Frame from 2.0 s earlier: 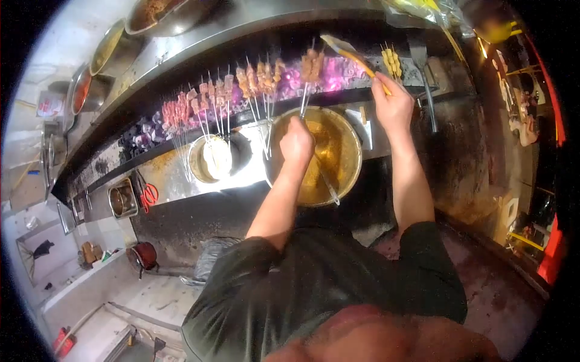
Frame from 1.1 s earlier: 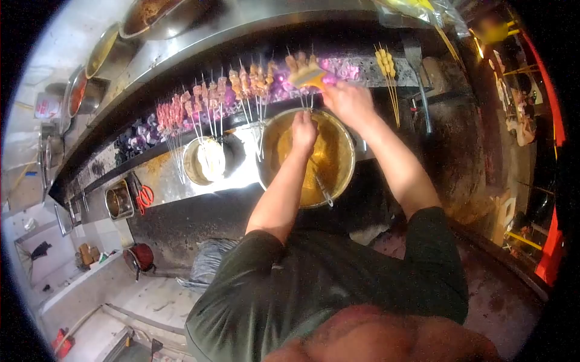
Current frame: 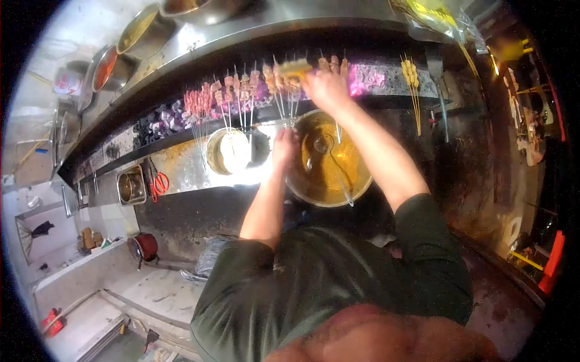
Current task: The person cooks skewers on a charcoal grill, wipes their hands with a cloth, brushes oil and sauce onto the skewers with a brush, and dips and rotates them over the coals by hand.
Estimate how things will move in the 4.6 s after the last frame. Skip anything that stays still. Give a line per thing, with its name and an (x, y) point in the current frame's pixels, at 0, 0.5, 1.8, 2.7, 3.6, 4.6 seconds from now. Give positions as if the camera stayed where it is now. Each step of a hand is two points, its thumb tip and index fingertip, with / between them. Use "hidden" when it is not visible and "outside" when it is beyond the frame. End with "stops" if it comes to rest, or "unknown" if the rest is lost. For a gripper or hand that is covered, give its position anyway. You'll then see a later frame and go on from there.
yellow-handled basting brush: (298, 71) (284, 90) (301, 70) (289, 62) (300, 72) (354, 89)
left hand: (290, 130)/(296, 133) (292, 128)/(299, 132) (302, 121)/(308, 119) (288, 128)/(296, 130) (290, 129)/(293, 135) (297, 129)/(288, 129)
right hand: (305, 82)/(311, 79) (293, 105)/(298, 99) (309, 79)/(312, 73) (298, 74)/(305, 71) (313, 87)/(315, 82) (372, 117)/(374, 108)

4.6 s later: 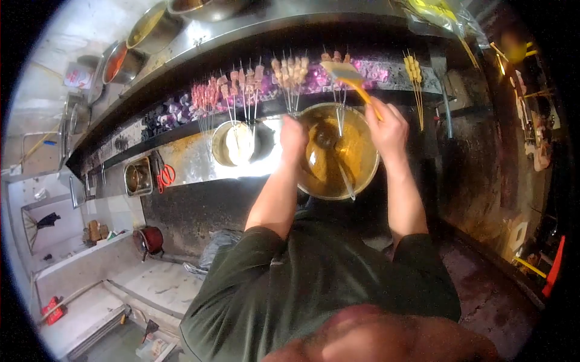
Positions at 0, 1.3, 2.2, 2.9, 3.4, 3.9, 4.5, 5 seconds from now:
yellow-handled basting brush: (352, 81) (284, 72) (224, 85) (120, 175) (125, 185) (126, 184) (130, 175) (154, 136)
bunch of browned meat skewers: (290, 80) (304, 71) stops
left hand: (299, 122)/(290, 121) (257, 131)/(246, 127) (250, 128)/(257, 131) (193, 184)/(198, 189) (157, 210)/(162, 208) (153, 208)/(157, 208) (158, 210)/(164, 208) (198, 182)/(204, 177)
right hand: (370, 107)/(372, 98) (298, 88)/(301, 79) (233, 96)/(237, 90) (127, 174)/(125, 169) (127, 184)/(129, 181) (127, 182)/(129, 179) (136, 170)/(139, 172) (169, 147)/(170, 142)

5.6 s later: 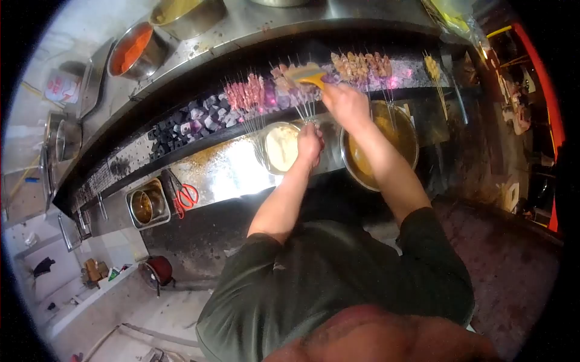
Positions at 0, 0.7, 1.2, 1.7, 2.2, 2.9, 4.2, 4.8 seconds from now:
yellow-handled basting brush: (313, 78) (306, 94) (322, 82) (307, 79) (359, 64) (320, 83) (229, 109) (135, 218)
bunch of pale chunky meat skewers: (295, 85) (298, 80) (295, 84) (291, 82) (311, 80) (309, 80) (312, 76) (310, 80)
left hand: (312, 122)/(319, 126) (312, 125)/(319, 130) (311, 124)/(309, 129) (313, 133)/(302, 128) (327, 123)/(333, 120) (322, 126)/(328, 129) (310, 141)/(317, 148) (197, 228)/(204, 223)
right hand: (324, 95)/(326, 88) (321, 110)/(323, 103) (334, 102)/(334, 95) (317, 93)/(318, 87) (371, 81)/(373, 74) (332, 99)/(333, 92) (263, 121)/(258, 109) (140, 214)/(142, 211)

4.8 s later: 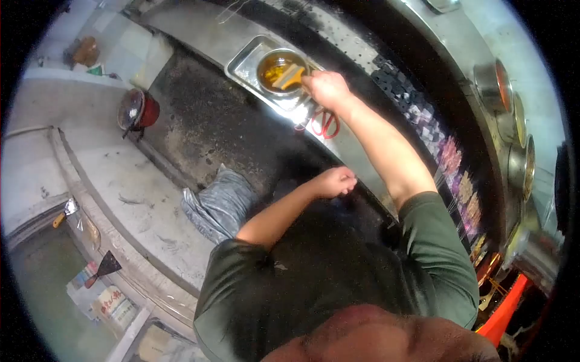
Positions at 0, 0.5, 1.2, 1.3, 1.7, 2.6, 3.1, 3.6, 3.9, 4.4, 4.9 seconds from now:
yellow-handled basting brush: (294, 77) (289, 72) (421, 132) (452, 163) (465, 183) (465, 196) (470, 184) (485, 203) (471, 187) (462, 190) (467, 189)
bunch of thin pink meat skewers: (449, 158) (449, 158) (449, 158) (449, 158) (450, 157) (448, 157) (441, 154) (452, 171) (450, 167) stops
left hand: (355, 181)/(354, 179) (339, 168)/(338, 168) (398, 183)/(394, 180) (415, 186)/(411, 188) (433, 188)/(432, 195) (432, 189)/(428, 192) (430, 189)/(425, 176) (435, 201)/(437, 201) (432, 193)/(436, 196) stops
right hand: (310, 87)/(312, 86) (313, 76)/(315, 77) (431, 166)/(426, 159) (453, 192)/(451, 185) (460, 195)/(463, 193) (458, 211)/(460, 208) (466, 194)/(466, 192) (476, 219)/(480, 217) (466, 200)/(469, 198) (458, 204)/(459, 204) (467, 202)/(467, 202)

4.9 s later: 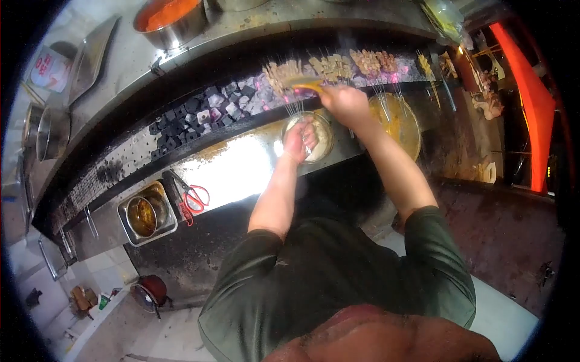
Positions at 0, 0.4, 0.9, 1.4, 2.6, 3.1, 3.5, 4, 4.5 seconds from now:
yellow-handled basting brush: (309, 86) (305, 89) (290, 74) (313, 89) (286, 65) (317, 105) (339, 98) (144, 226) (141, 227)
left hand: (304, 123)/(310, 119) (299, 129)/(309, 129) (302, 130)/(311, 131) (302, 130)/(310, 131) (303, 130)/(311, 132) (303, 131)/(311, 133) (298, 132)/(308, 136) (213, 228)/(215, 226) (201, 290)/(207, 291)
right hand: (326, 94)/(328, 90) (321, 99)/(323, 92) (303, 84)/(306, 84) (332, 101)/(334, 94) (296, 82)/(301, 80) (330, 117)/(334, 114) (357, 116)/(357, 109) (163, 224)/(158, 218) (147, 226)/(149, 221)

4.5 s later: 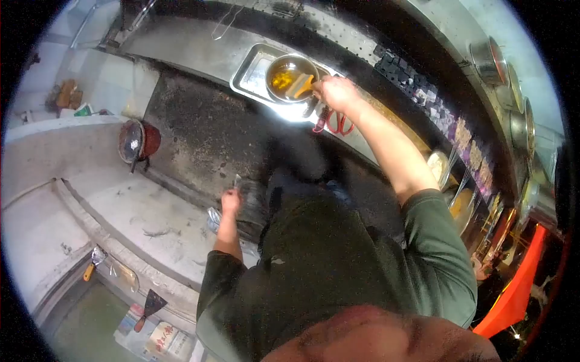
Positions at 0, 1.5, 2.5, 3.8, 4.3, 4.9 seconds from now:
yellow-handled basting brush: (305, 85) (472, 197) (502, 252) (503, 218) (504, 215) (500, 218)
left hand: (236, 187)/(239, 193) (395, 220)/(388, 217) (483, 222)/(478, 222) (484, 217)/(480, 215) (484, 219)/(480, 217) (483, 217)/(483, 219)
right hand: (318, 93)/(320, 91) (463, 215)/(460, 216) (495, 265)/(494, 264) (500, 224)/(500, 222) stops

